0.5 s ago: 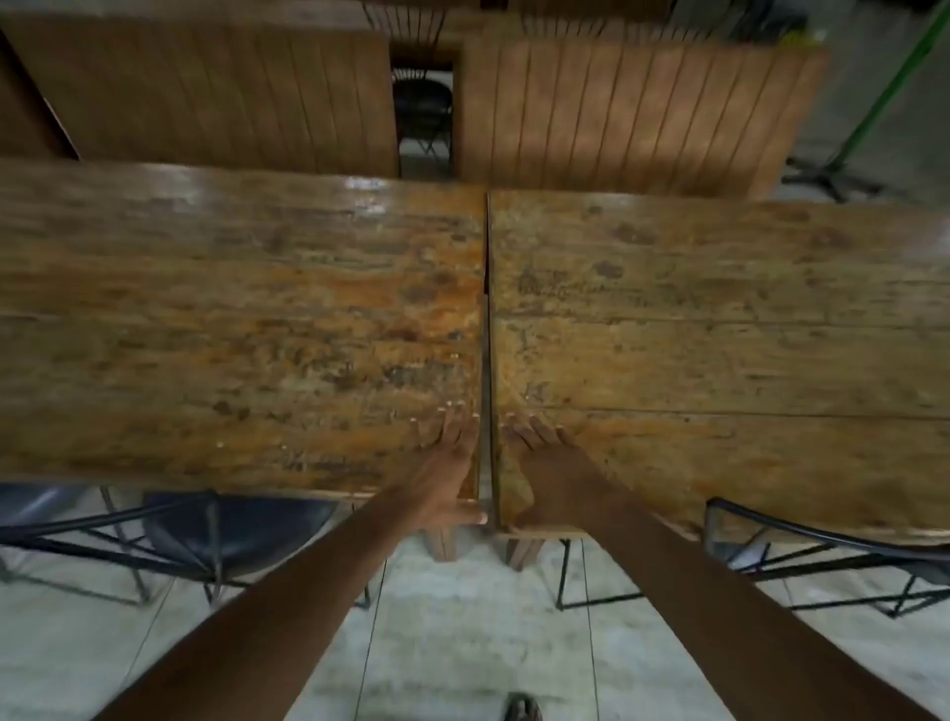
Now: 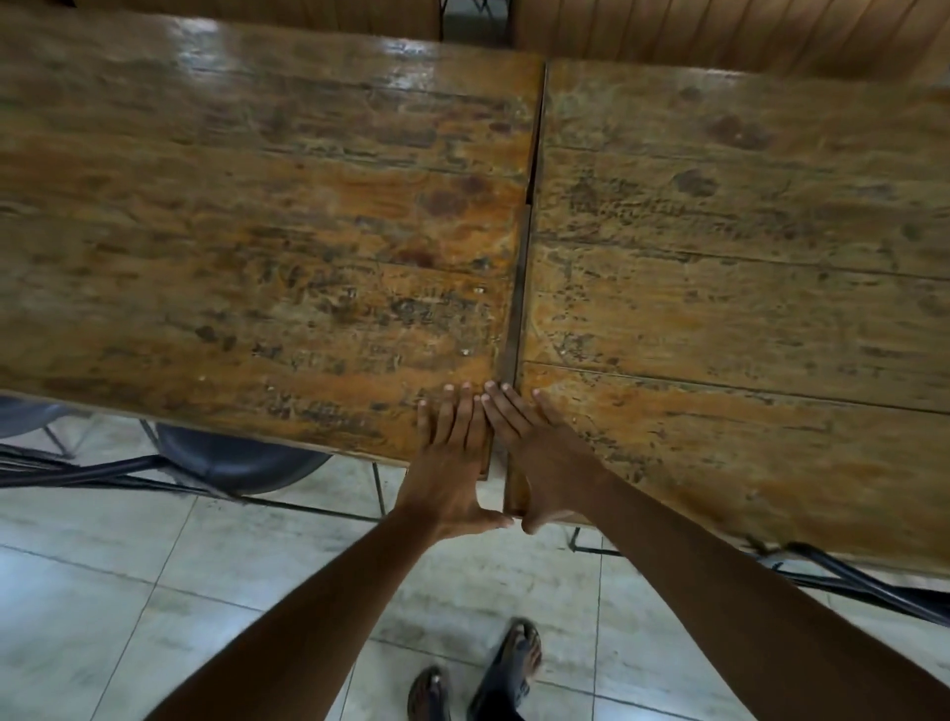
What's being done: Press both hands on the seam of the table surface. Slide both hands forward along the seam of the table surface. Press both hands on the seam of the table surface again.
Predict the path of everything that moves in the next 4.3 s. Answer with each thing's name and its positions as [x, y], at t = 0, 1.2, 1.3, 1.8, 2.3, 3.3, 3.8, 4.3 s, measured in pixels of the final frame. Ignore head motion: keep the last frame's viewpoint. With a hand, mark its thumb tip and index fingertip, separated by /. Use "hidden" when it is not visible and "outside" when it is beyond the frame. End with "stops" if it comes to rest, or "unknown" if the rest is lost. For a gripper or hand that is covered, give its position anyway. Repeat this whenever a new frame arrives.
worn orange-brown wooden table: [237, 238] [185, 225] [146, 200] stops
left hand: [524, 520]/[475, 397] [493, 478]/[484, 387] [455, 457]/[453, 369] outside outside outside outside outside
right hand: [516, 530]/[489, 393] [497, 468]/[485, 384] [489, 454]/[462, 368] outside outside outside outside outside

